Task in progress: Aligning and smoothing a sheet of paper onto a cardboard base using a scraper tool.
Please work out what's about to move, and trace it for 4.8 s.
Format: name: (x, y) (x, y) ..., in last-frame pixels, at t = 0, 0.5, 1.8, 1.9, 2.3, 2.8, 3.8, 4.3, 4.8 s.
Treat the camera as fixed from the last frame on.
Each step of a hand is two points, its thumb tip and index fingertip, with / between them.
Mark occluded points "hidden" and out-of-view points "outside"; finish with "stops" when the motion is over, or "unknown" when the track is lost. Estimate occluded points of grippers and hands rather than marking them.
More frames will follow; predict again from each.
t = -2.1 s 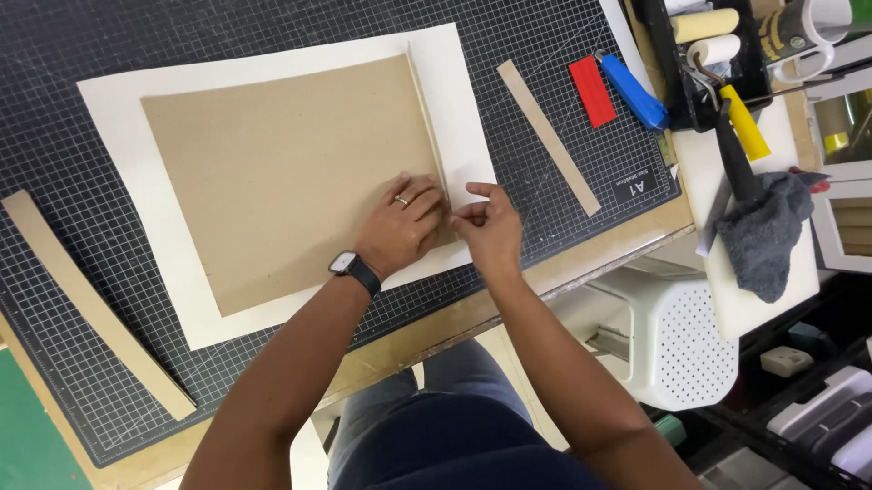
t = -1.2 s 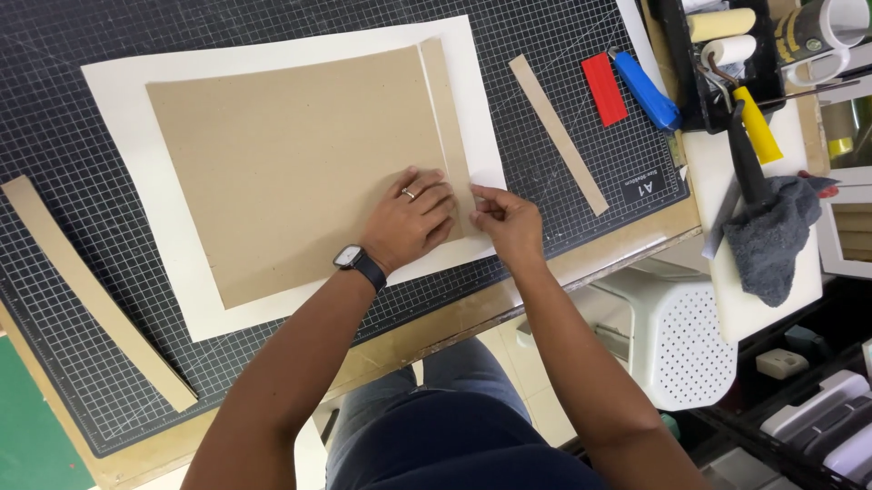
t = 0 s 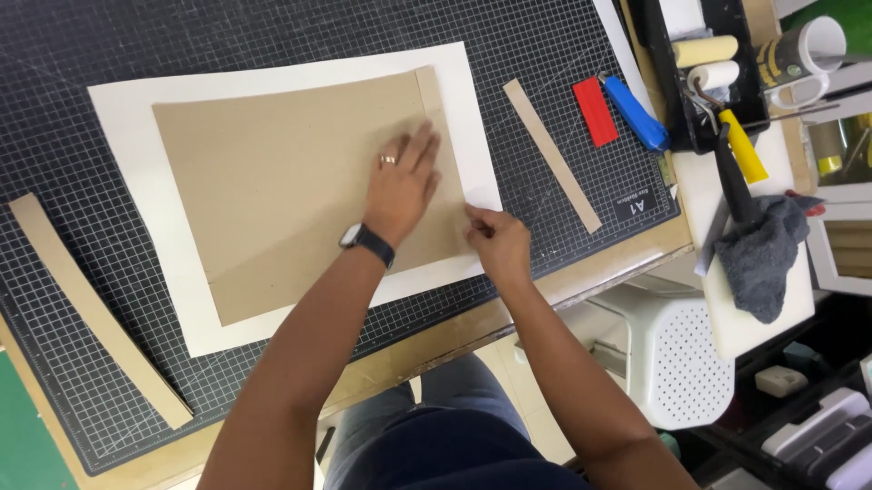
white paper sheet: (297, 196) (297, 196) (297, 196) (297, 196) (297, 196) (297, 196) (297, 196) (297, 196) (318, 194)
left hand: (435, 175)/(437, 137) (436, 131)/(426, 99) (436, 134)/(425, 102) (443, 159)/(429, 101) (442, 180)/(433, 122) (451, 216)/(436, 142) (454, 239)/(442, 157) (456, 242)/(448, 178) (473, 287)/(470, 248)
right hand: (469, 232)/(469, 210) (473, 233)/(472, 211) (451, 130)/(444, 96) (447, 132)/(441, 97) (473, 141)/(473, 112) (477, 212)/(476, 188) (481, 175)/(474, 155) (427, 109)/(412, 85) (425, 111)/(411, 83)

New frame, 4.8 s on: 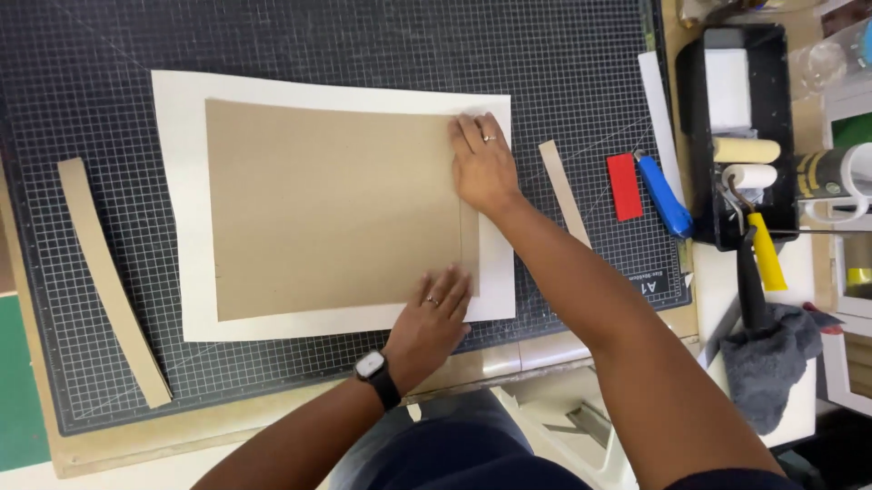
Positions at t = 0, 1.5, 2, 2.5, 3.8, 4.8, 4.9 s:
white paper sheet: (338, 210) (342, 240) (303, 244) (313, 236) (315, 243) stops
large brown cardboard base: (334, 211) (358, 228) (322, 234) (322, 229) (329, 237) stops
short cardboard strip: (469, 211) (255, 298) (197, 277) (192, 268) (208, 289) stops
short cardboard strip: (570, 208) (570, 208) (570, 208) (570, 208) (679, 200) (458, 178) (458, 180)
left hand: (468, 328)/(473, 289) (358, 242)/(347, 208) (421, 193)/(408, 146) (447, 192)/(418, 123) (616, 257)/(613, 185) (416, 136)/(410, 116) (414, 136)/(410, 111)
right hand: (457, 149)/(450, 121) (427, 327)/(423, 311) (424, 304)/(431, 268) (444, 289)/(451, 265) (636, 240)/(662, 221) (449, 175)/(446, 148) (446, 174)/(444, 149)

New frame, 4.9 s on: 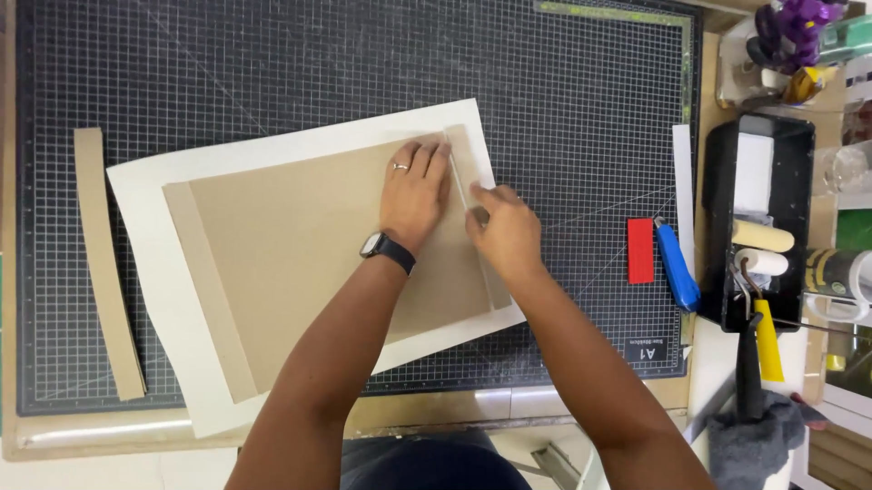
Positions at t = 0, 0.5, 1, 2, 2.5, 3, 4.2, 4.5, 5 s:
left hand: (445, 170)/(446, 146) (447, 170)/(450, 146) (446, 172)/(449, 148) (464, 208)/(448, 152) (463, 209)/(453, 173) (480, 288)/(462, 206) (487, 291)/(476, 212) (484, 292)/(475, 213) (482, 290)/(475, 226)
right hand: (471, 214)/(473, 189) (472, 216)/(472, 189) (473, 217)/(470, 191) (475, 218)/(480, 174) (474, 219)/(473, 182) (472, 217)/(472, 183) (503, 282)/(500, 252) (491, 206)/(479, 190) (450, 180)/(443, 153)

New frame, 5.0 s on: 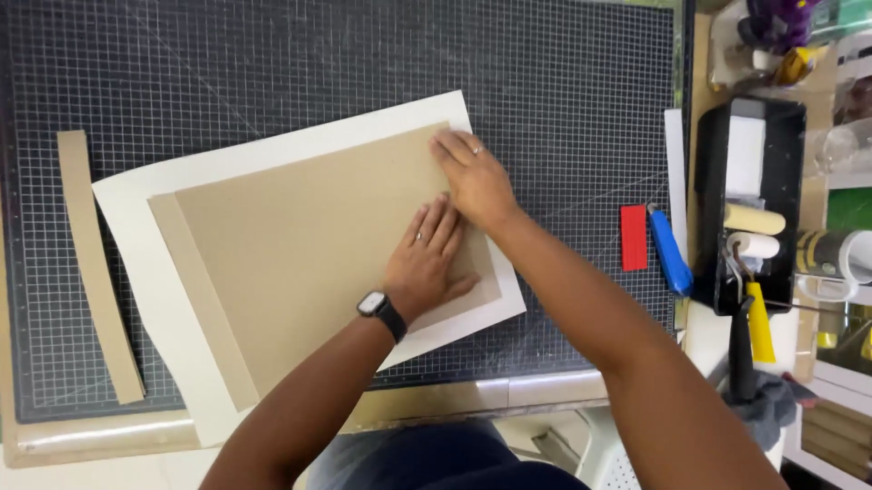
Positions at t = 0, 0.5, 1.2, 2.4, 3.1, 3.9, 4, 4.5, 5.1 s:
white paper sheet: (322, 264) (319, 266) (332, 251) (408, 219) stops
short cardboard strip: (204, 301) (203, 308) (199, 284) hidden hidden hidden hidden hidden hidden
red plastic scraper: (634, 237) (634, 237) (633, 231) (583, 263) (522, 168) (460, 136) (447, 164) (399, 185) (325, 283)
left hand: (476, 281)/(467, 217) (485, 335)/(482, 295) (368, 351)/(384, 331) (515, 284)/(512, 235) (513, 287)/(507, 239) (474, 360)/(472, 318) (460, 361)/(455, 319) (377, 336)/(345, 294) (367, 348)/(334, 303)
right hand: (441, 171)/(432, 144) (433, 162)/(422, 147) (618, 244)/(639, 237) (583, 274)/(588, 257) (532, 183)/(528, 158) (477, 150)/(465, 120) (470, 182)/(453, 155) (420, 204)/(418, 192) (343, 291)/(323, 275)

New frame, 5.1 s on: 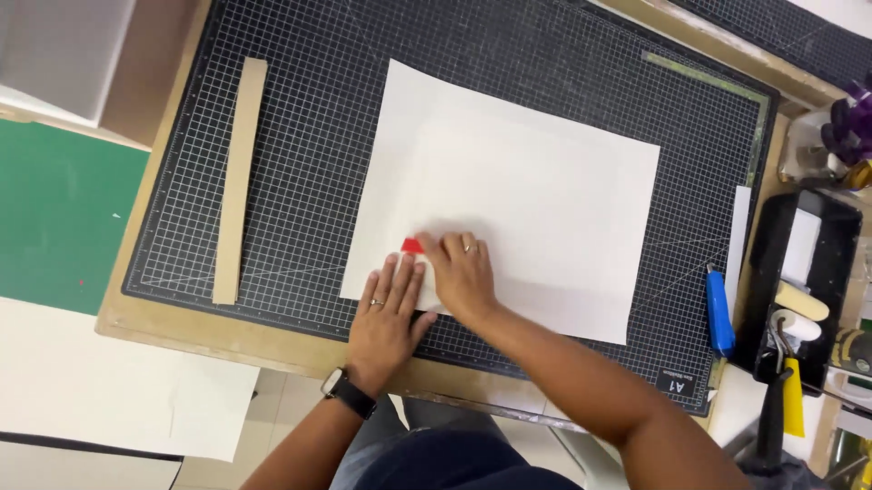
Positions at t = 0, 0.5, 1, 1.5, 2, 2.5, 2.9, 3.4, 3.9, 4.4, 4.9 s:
red plastic scraper: (416, 246) (404, 259) (441, 107) (425, 202) (396, 273) (423, 243) (565, 262) (467, 234) (571, 215) (631, 193) (574, 260)
left hand: (438, 315)/(422, 265) (427, 329)/(414, 277) (413, 336)/(402, 287) (410, 338)/(404, 290) (406, 334)/(402, 294) (401, 330)/(402, 295) (400, 328)/(404, 298) (401, 332)/(404, 300) (444, 301)/(450, 273) (445, 299)/(452, 272) (579, 238)/(582, 196)
right hand: (429, 258)/(418, 238) (421, 267)/(409, 252) (456, 121)/(452, 95) (437, 217)/(435, 196) (409, 284)/(402, 266) (430, 261)/(432, 230) (566, 283)/(576, 270) (475, 262)/(475, 239) (574, 242)/(591, 229) (631, 217)/(654, 185) (587, 278)/(582, 252)

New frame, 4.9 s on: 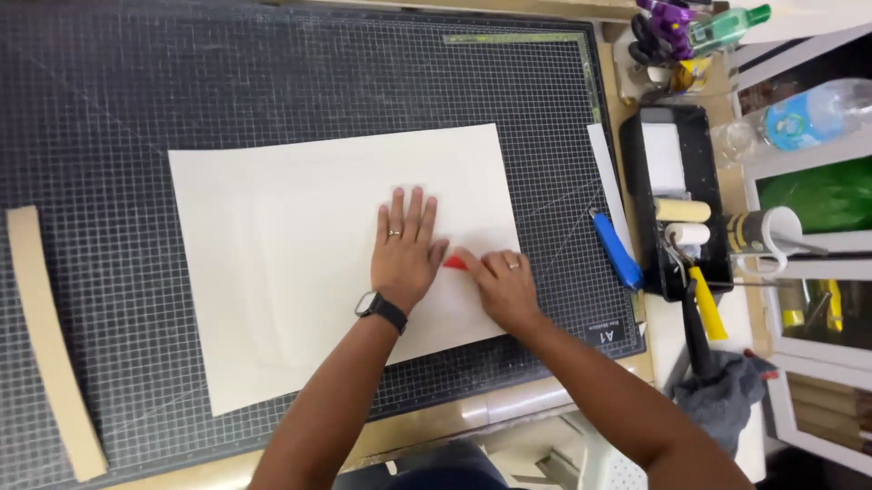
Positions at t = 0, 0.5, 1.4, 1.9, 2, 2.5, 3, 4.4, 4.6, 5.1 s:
red plastic scraper: (458, 263) (475, 202) (484, 222) (495, 278) (497, 287) (492, 286) (493, 319) (516, 275) (508, 242) (492, 162)
left hand: (447, 244)/(433, 202) (445, 238)/(437, 197) (454, 243)/(440, 203) (452, 244)/(439, 203) (454, 242)/(440, 202) (454, 244)/(440, 204) (459, 253)/(450, 212) (495, 260)/(484, 205) (493, 260)/(482, 205) (488, 258)/(484, 201)
right hand: (478, 274)/(460, 253) (490, 210)/(477, 195) (501, 225)/(487, 216) (512, 279)/(497, 272) (515, 285)/(498, 278) (509, 287)/(496, 279) (509, 318)/(493, 309) (513, 290)/(533, 265) (505, 260)/(525, 234) (490, 179)/(513, 149)

